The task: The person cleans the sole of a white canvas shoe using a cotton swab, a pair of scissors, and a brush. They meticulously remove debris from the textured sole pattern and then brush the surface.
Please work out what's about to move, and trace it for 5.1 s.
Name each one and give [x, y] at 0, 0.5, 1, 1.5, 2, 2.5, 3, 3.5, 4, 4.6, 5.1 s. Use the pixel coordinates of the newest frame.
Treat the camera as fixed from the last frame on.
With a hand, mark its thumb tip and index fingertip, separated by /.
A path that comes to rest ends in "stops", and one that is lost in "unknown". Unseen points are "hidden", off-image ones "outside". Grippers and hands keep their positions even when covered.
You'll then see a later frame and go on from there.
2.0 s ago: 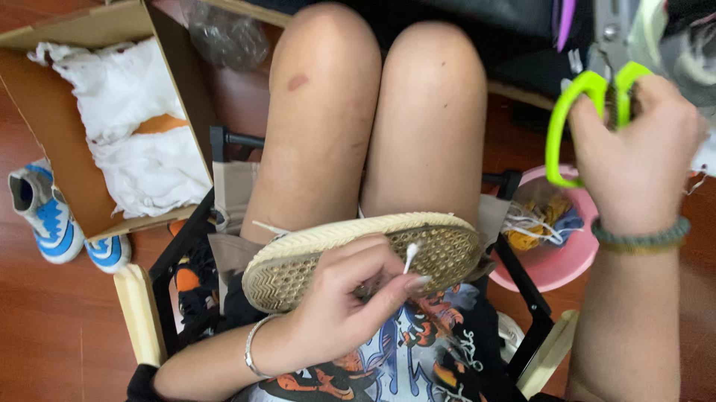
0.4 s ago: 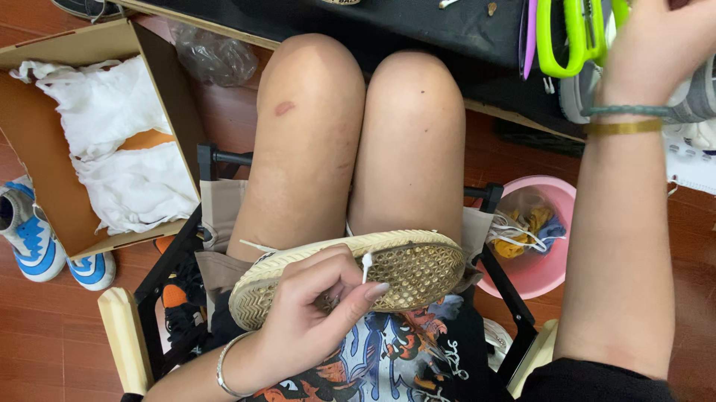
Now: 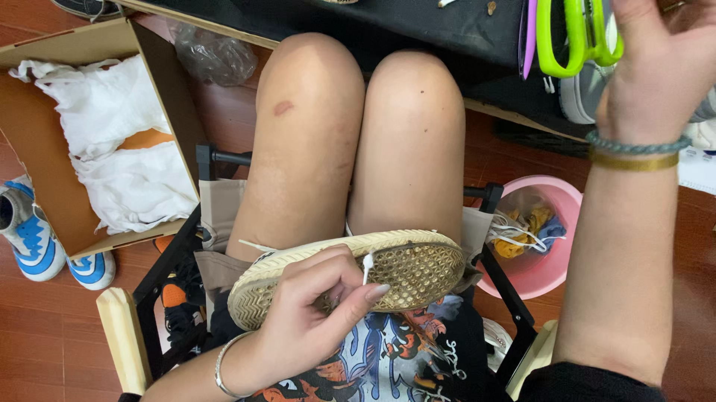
white canvas shoe with dirty textured sole: [349, 274] [346, 277] [342, 276] [340, 264] [336, 257] [353, 257] [355, 264] stops
white cotton swab: [367, 270] [367, 272] [362, 271] [334, 268] [405, 285] [429, 269] [433, 260] [431, 262] [436, 267] [423, 258] [434, 263]
left hand: [378, 290]/[353, 301] [379, 291]/[354, 302] [373, 292]/[348, 303] [355, 282]/[366, 275] [401, 291]/[422, 250] [308, 341]/[296, 236] [300, 322]/[236, 264] [301, 319]/[241, 262] [305, 316]/[240, 264] [302, 323]/[239, 263] [305, 324]/[243, 266]
right hand: outside outside/[520, 24] [553, 6]/[548, 37] [511, 131]/[529, 100] [413, 279]/[416, 267] [458, 270]/[460, 257] [460, 274]/[459, 260] [468, 277]/[450, 264] [468, 277]/[463, 273] [448, 274]/[436, 257] [460, 277]/[447, 266]

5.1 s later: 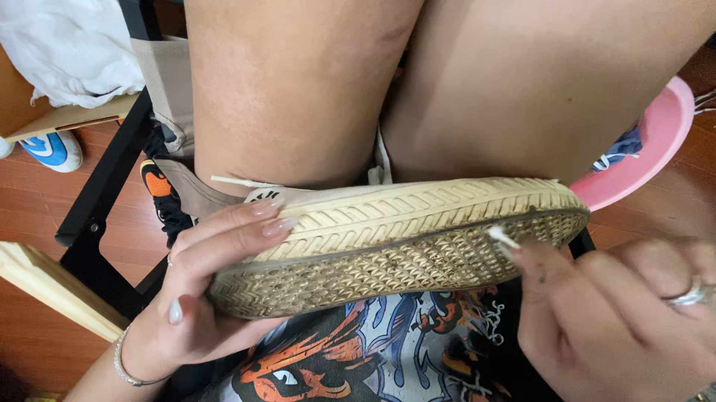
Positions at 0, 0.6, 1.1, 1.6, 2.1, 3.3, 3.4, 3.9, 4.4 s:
white canvas shoe with dirty textured sole: [396, 245] [394, 243] [398, 242] [394, 243] [398, 240] [393, 247] [393, 251] [376, 295] [372, 353]
white cotton swab: [506, 239] [492, 235] [500, 228] [501, 236] [511, 242] [472, 244] [481, 246] [471, 285] hidden
left hand: [308, 301]/[182, 297] [308, 295]/[177, 282] [304, 298]/[174, 281] [306, 298]/[178, 280] [305, 299]/[182, 272] [311, 313]/[165, 270] [311, 317]/[165, 269] [316, 342]/[189, 247] [296, 384]/[189, 267]
right hand: [544, 267]/[529, 252] [526, 242]/[538, 242] [545, 247]/[527, 233] [533, 251]/[528, 251] [539, 253]/[546, 255] [502, 261]/[497, 260] [511, 268]/[513, 265] [516, 297]/[520, 298] unknown

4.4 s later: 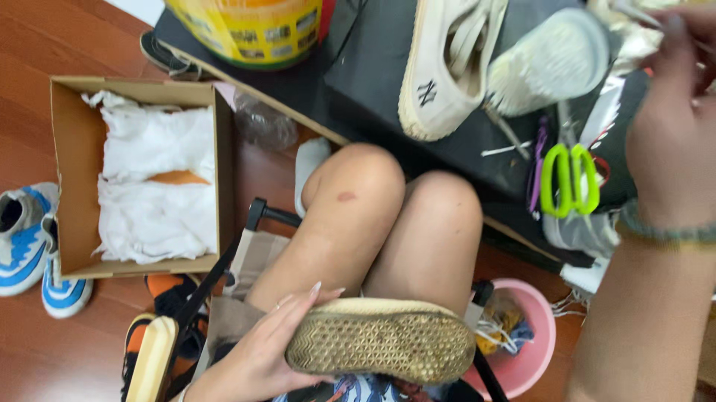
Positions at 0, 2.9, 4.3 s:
white canvas shoe with dirty textured sole: [380, 339] [356, 313] [400, 279]
white cotton swab: [638, 15] hidden [446, 303]
left hand: [330, 386]/[317, 284] [286, 304]/[281, 236] [332, 330]/[305, 258]
right hand: [656, 45]/[635, 46] outside [461, 317]/[469, 315]

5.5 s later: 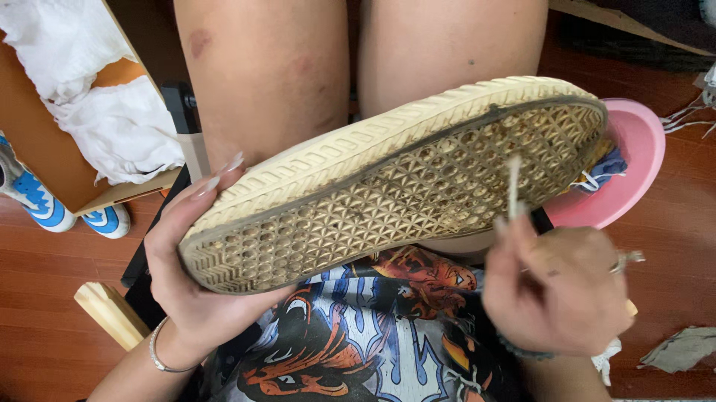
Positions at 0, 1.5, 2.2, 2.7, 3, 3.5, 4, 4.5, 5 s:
white canvas shoe with dirty textured sole: [396, 188] [392, 164] [398, 163] [400, 169] [391, 175] [380, 180] [345, 189] [337, 181] [337, 163]
white cotton swab: [514, 192] [543, 195] [527, 226] [514, 229] [495, 221] [493, 197] outside hidden hidden
left hand: [304, 276]/[203, 193] [255, 253]/[223, 142] [265, 244]/[229, 140] [259, 250]/[233, 145] [257, 252]/[232, 149] [256, 264]/[233, 153] [264, 264]/[206, 168] [276, 262]/[199, 179] [278, 256]/[209, 169]
right hand: [508, 230]/[515, 226] [569, 204]/[561, 198] [530, 229]/[536, 220] [532, 233]/[531, 225] [519, 222]/[524, 217] [508, 205]/[507, 203] outside outside outside

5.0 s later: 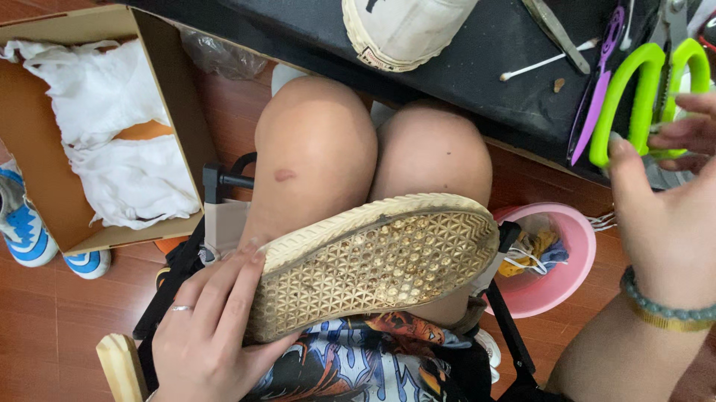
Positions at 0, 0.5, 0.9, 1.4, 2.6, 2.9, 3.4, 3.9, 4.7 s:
white canvas shoe with dirty textured sole: [367, 264] [367, 265] [372, 267] [373, 265] [344, 283] [344, 283] [344, 283] [344, 283] [384, 259]
scissors with lime green handles: [660, 78] [665, 88] [672, 110] [684, 132] [532, 351] [550, 360] [579, 375] [606, 351] [495, 267]
left hand: [293, 324]/[254, 251] [290, 326]/[252, 251] [291, 325]/[253, 252] [289, 330]/[250, 244] outside/[457, 378] outside/[426, 392] outside [309, 388]/[281, 297] [304, 319]/[272, 295]
right hand: [622, 156]/[675, 125] [627, 139]/[650, 139] [648, 120]/[652, 114] [666, 125]/[672, 106] [499, 366]/[575, 313] [556, 360]/[641, 330] [672, 371]/[614, 330] [653, 341]/[607, 320] [480, 278]/[551, 240]

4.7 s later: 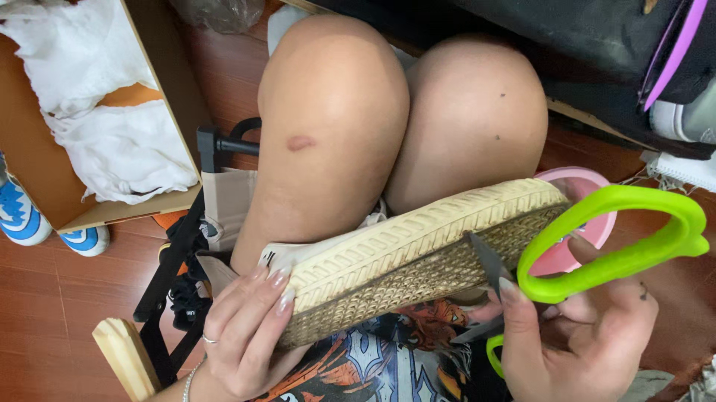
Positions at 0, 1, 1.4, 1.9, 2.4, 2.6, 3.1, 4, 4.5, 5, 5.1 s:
white canvas shoe with dirty textured sole: [412, 261] [420, 250] [425, 247] [422, 248] [426, 246] [426, 246] [430, 246] [430, 244] stops
scissors with lime green handles: [548, 285] [536, 290] [537, 295] [535, 297] [536, 302] [536, 297] [529, 298] [534, 307] [521, 291] [517, 279] [518, 283]
left hand: [317, 315]/[285, 295] [324, 309]/[291, 291] [324, 307]/[293, 291] [322, 304]/[295, 292] [326, 307]/[296, 288] [327, 309]/[296, 284] [329, 308]/[298, 280] [331, 307]/[297, 278] [337, 309]/[300, 274] [333, 301]/[301, 269] [333, 300]/[302, 269]
right hand: [514, 283]/[601, 248] [503, 280]/[592, 275] [508, 287]/[589, 270] [509, 282]/[583, 269] [507, 291]/[528, 278] [507, 292]/[526, 284] [496, 292]/[523, 291] [498, 278]/[530, 292] [488, 276]/[518, 281] [492, 268]/[510, 272] [492, 268]/[508, 271]

